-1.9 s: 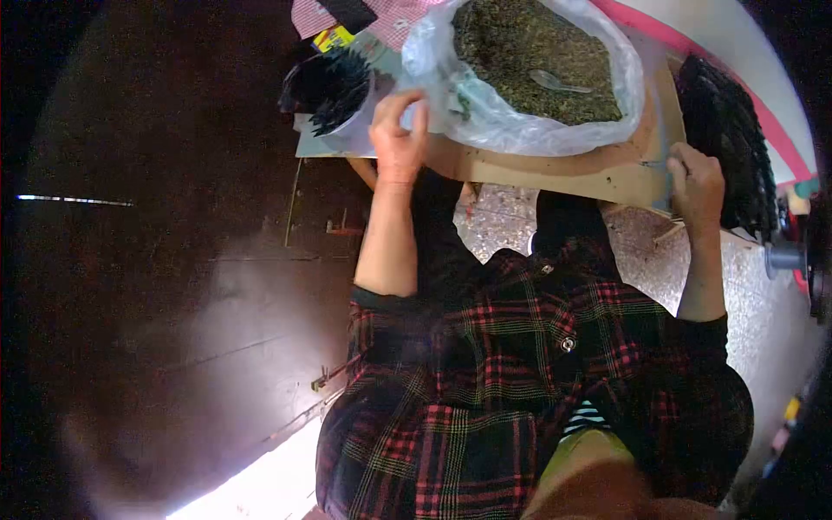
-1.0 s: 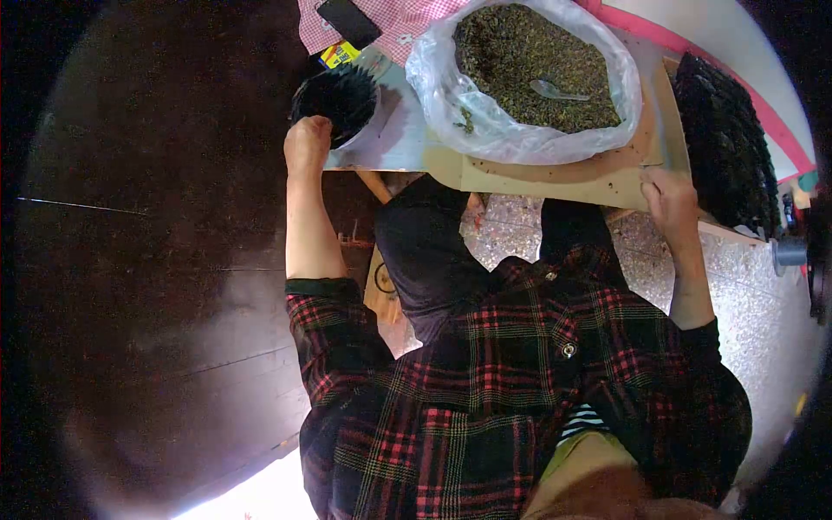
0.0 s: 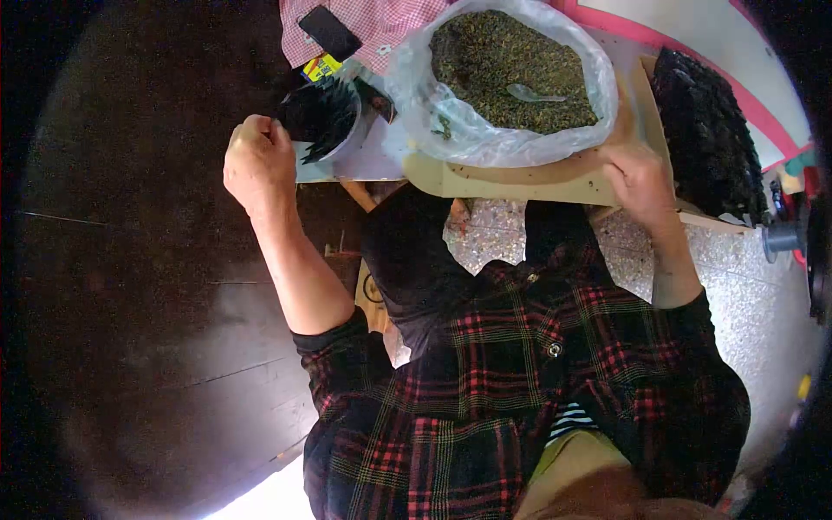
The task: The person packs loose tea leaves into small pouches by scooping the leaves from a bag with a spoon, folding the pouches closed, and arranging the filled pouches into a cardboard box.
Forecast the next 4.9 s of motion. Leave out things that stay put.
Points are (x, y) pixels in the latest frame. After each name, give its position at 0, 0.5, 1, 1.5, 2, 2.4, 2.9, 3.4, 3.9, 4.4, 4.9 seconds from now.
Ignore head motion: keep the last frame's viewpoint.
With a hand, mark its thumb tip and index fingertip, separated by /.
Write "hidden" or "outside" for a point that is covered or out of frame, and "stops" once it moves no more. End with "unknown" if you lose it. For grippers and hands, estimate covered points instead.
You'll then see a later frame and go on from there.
small black tea pouch with orange print: (294, 120) (516, 134) (545, 124) (555, 137) (542, 133) (503, 106) (394, 128) (392, 136) (392, 150) (392, 148) (379, 142)
black smartphone: (330, 32) (330, 32) (330, 32) (330, 32) (330, 32) (330, 32) (330, 32) (330, 32) (325, 31) (319, 29) outside
left hand: (272, 123)/(267, 126) (513, 124)/(515, 129) (539, 131)/(536, 134) (542, 154)/(546, 90) (534, 158)/(527, 107) (500, 130)/(486, 88) (416, 142)/(380, 110) (406, 158)/(393, 125) (401, 160)/(391, 128) (402, 160)/(390, 131) (392, 153)/(379, 132)
right hand: (610, 165)/(608, 153) (567, 177)/(560, 155) (560, 169)/(555, 155) (563, 172)/(558, 149) (565, 170)/(537, 146) (553, 140)/(537, 105) (466, 51)/(446, 35) (346, 44)/(352, 32) (328, 59)/(350, 26) (325, 53)/(346, 24) outside

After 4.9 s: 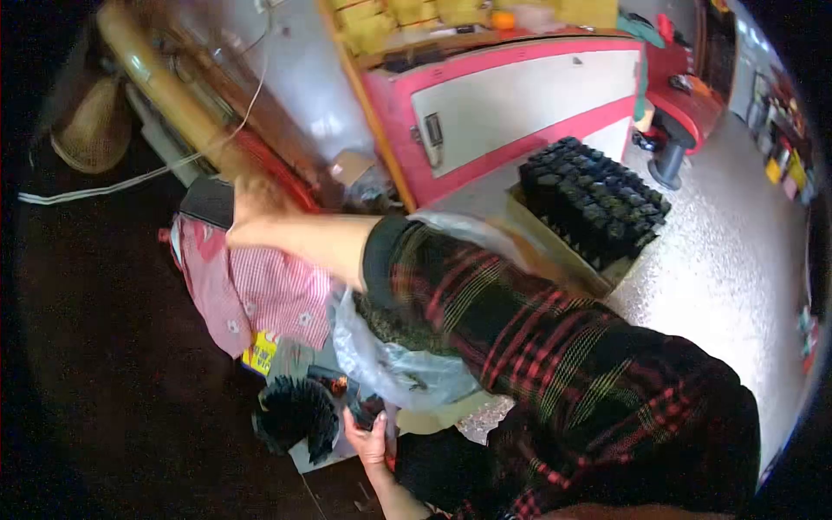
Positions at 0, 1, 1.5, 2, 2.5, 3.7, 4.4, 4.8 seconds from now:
small black tea pouch with orange print: (365, 409) (344, 412) (333, 431) (345, 412) (352, 396) (352, 380) (402, 327) (406, 339)
left hand: (384, 413)/(358, 400) (371, 414)/(351, 399) (346, 388)/(336, 387) (363, 401)/(347, 398) (377, 402)/(353, 392) (380, 371)/(361, 370) (425, 336)/(389, 319) (425, 342)/(390, 323)
right hand: (232, 234)/(245, 184) (516, 44)/(526, 37) (497, 26)/(504, 23) (509, 37)/(521, 18) (751, 100)/(731, 86) (660, 186)/(641, 164) (453, 309)/(430, 301) (443, 336)/(426, 330)

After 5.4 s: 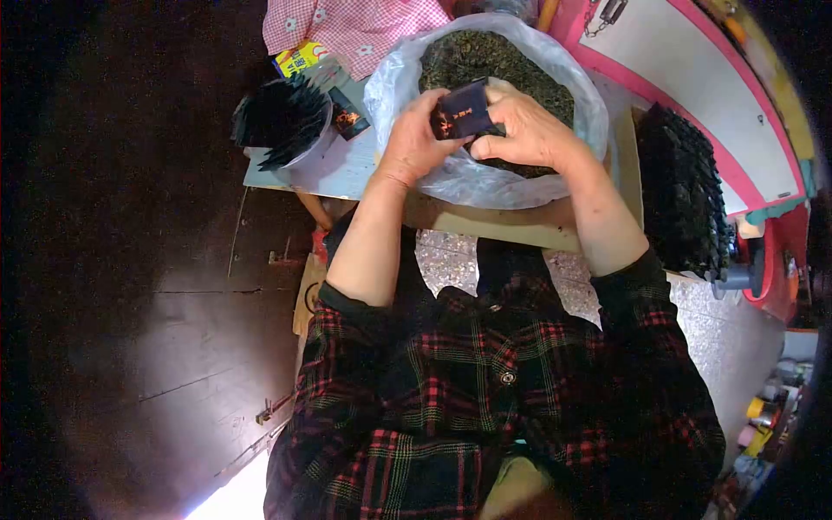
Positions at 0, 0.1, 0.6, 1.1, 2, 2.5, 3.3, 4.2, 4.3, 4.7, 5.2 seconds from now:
small black tea pouch with orange print: (463, 112) (461, 113) (451, 107) (437, 103) (457, 105) stops
clear plastic spoon: hidden hidden (516, 129) (534, 103) (535, 94) (506, 92) (520, 98) (524, 80) (514, 83) (485, 89) (505, 113)
left hand: (464, 141)/(450, 94) (465, 141)/(450, 97) (460, 133)/(440, 96) (452, 128)/(432, 101) (455, 132)/(440, 87) (456, 132)/(441, 88) (458, 130)/(438, 97) stops
right hand: (478, 152)/(477, 130) (477, 147)/(477, 127) (554, 140)/(557, 126) (549, 102)/(551, 104) (560, 87)/(551, 90) (525, 80)/(519, 81) (537, 97)/(536, 100) (545, 69)/(534, 72) (539, 71)/(528, 74) (499, 92)/(494, 89) (522, 102)/(522, 106)

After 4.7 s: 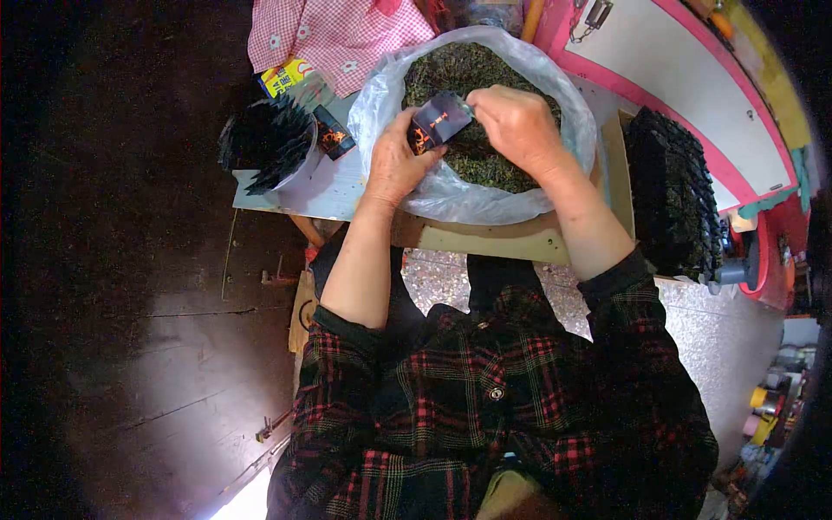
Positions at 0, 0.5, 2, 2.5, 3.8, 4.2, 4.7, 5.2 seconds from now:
small black tea pouch with orange print: (439, 121) (440, 119) (438, 120) (435, 121) (433, 119) (438, 106) (427, 112) (424, 112)
clear plastic spoon: (468, 105) (490, 126) (464, 103) (486, 116) (461, 103) (456, 90) (430, 91) (474, 70)
left hand: (442, 151)/(419, 114) (440, 149)/(418, 113) (441, 150)/(417, 114) (440, 149)/(416, 113) (440, 150)/(414, 111) (453, 134)/(412, 92) (452, 136)/(408, 91) (445, 136)/(404, 95)
right hand: (482, 109)/(477, 105) (507, 115)/(507, 119) (480, 103)/(473, 98) (504, 110)/(503, 112) (478, 96)/(472, 94) (476, 90)/(467, 84) (450, 100)/(445, 98) (523, 71)/(510, 61)

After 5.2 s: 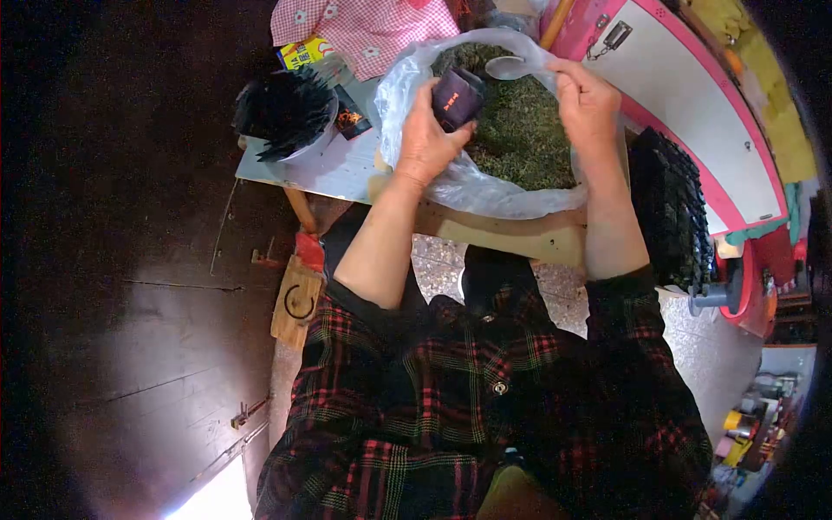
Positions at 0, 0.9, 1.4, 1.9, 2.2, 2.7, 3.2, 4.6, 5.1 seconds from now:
small black tea pouch with orange print: (456, 100) (455, 102) (458, 104) (458, 103) (461, 105) (461, 105) (466, 103) (612, 137) (686, 255)
clear plastic spoon: (515, 68) (542, 91) (494, 89) (521, 133) hidden hidden hidden (504, 133) (504, 133)
left hand: (473, 126)/(440, 81) (469, 128)/(441, 82) (472, 130)/(443, 83) (472, 130)/(440, 82) (472, 132)/(447, 85) (470, 127)/(446, 80) (480, 132)/(449, 82) (468, 126)/(464, 113) (461, 132)/(453, 100)
right hand: (559, 76)/(549, 66) (567, 87)/(554, 84) (516, 83)/(509, 77) (544, 127)/(538, 120) (511, 107)/(506, 81) (478, 106)/(477, 92) (499, 93)/(499, 83) (668, 170)/(672, 155) (719, 268)/(720, 260)

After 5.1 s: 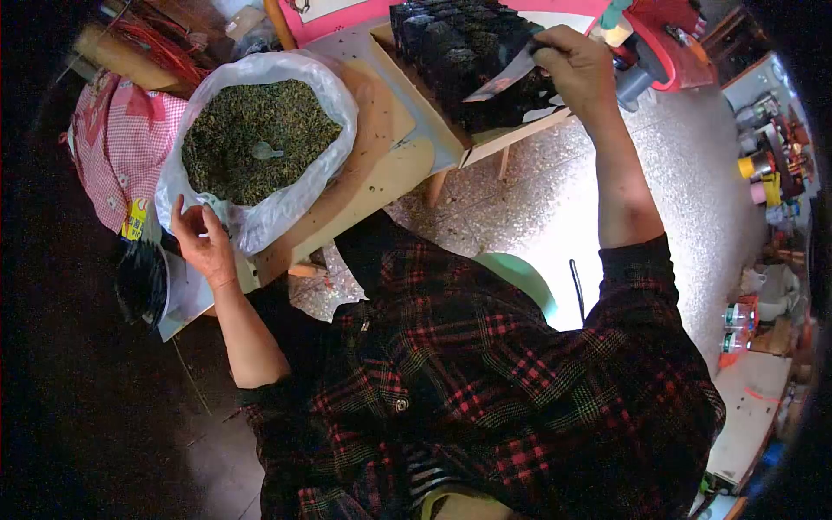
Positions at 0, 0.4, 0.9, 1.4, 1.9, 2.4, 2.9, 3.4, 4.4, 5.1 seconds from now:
small black tea pouch with orange print: (504, 75) (497, 100) (490, 103) (486, 102) (493, 114) (487, 110) (489, 110) (489, 110) hidden hidden
left hand: (206, 207)/(182, 196) (235, 199)/(213, 180) (445, 120)/(428, 81) (477, 121)/(440, 66) (479, 123)/(444, 68) (476, 129)/(442, 72) (478, 131)/(442, 74) (472, 127)/(438, 73) (202, 279)/(186, 276) (188, 241)/(184, 242)
right hand: (543, 52)/(536, 42) (515, 81)/(510, 70) (503, 91)/(504, 90) (507, 93)/(503, 80) (517, 123)/(510, 102) (516, 133)/(506, 122) (534, 123)/(526, 109) (522, 139)/(513, 123) (379, 201)/(368, 197) (361, 244)/(346, 240)

